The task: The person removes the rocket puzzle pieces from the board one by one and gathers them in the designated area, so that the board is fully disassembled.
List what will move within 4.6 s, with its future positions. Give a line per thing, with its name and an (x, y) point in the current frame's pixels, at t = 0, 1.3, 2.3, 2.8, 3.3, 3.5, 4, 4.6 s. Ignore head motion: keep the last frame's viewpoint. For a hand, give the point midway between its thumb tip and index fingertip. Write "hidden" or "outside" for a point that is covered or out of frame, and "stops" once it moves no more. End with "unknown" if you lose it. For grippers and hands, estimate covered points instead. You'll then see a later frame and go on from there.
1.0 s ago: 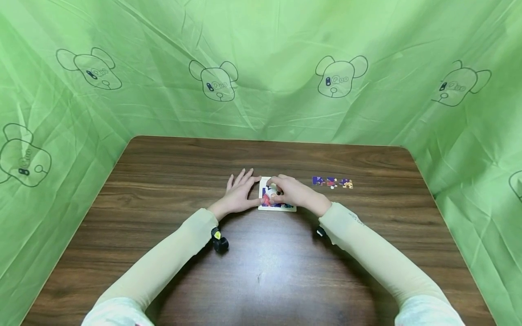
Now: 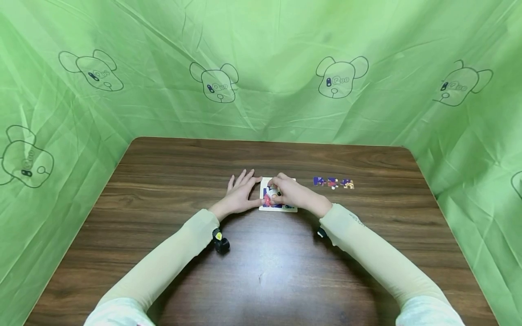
purple, white and red puzzle piece: (268, 192) (268, 192) (268, 192) (269, 192) (277, 190) (283, 190) (303, 191) (319, 196)
right hand: (268, 195) (267, 194) (267, 191) (268, 192) (277, 190) (284, 189) (304, 191) (322, 197)

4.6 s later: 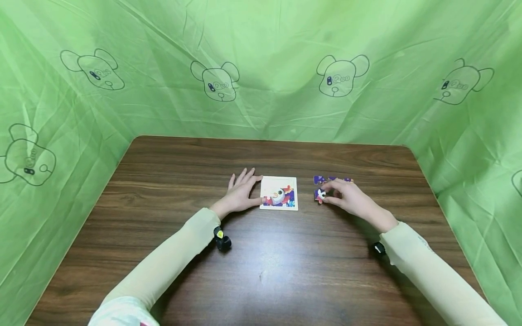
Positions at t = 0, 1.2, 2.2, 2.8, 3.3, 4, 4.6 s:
right hand: (322, 196) (324, 197) (324, 195) (304, 193) (282, 196) stops

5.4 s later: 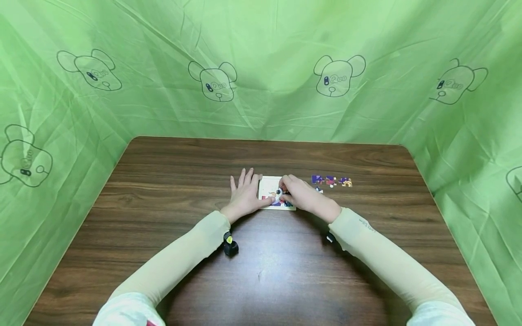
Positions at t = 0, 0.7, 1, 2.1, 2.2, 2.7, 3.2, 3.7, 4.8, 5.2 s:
white puzzle piece with rocket window: (277, 192) (276, 193) (276, 193) (293, 188) (298, 186) (323, 188) (332, 194) stops
right hand: (280, 194) (277, 195) (277, 196) (296, 188) (302, 188) (328, 189) (338, 197) stops

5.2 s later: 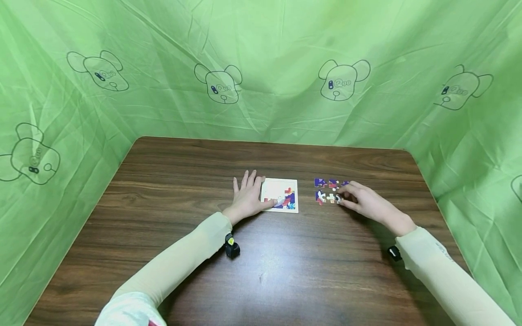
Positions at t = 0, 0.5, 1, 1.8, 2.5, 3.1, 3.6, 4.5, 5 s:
red and purple puzzle piece: (290, 195) (290, 195) (290, 195) (290, 195) (290, 194) (290, 193) (290, 193) (296, 193) (317, 194)
right hand: (339, 199) (323, 196) (301, 196) (289, 197) (289, 197) (289, 197) (289, 194) (297, 192) (319, 194)

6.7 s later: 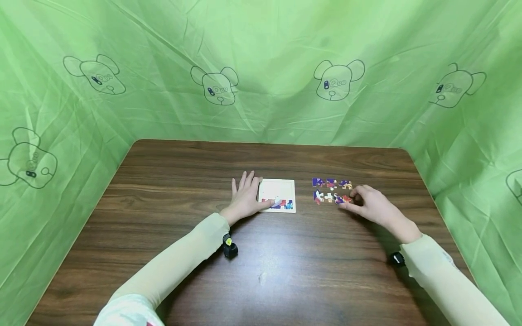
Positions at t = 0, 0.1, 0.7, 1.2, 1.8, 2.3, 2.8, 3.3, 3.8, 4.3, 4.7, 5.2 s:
right hand: (348, 202) (347, 203) (349, 203) (352, 201) (354, 199) (353, 199) (352, 199) (339, 195) (300, 199) (283, 205) stops

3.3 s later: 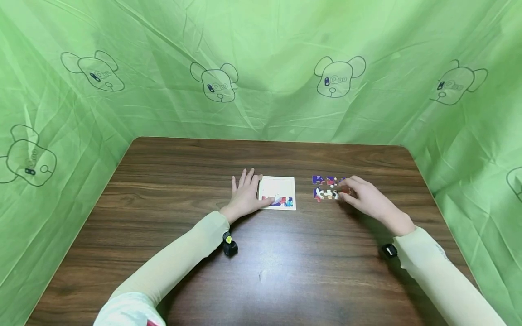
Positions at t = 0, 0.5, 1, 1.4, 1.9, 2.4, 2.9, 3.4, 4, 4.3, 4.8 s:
right hand: (339, 192) (300, 197) (283, 203) (283, 203) (280, 203) (274, 203) (270, 204) stops

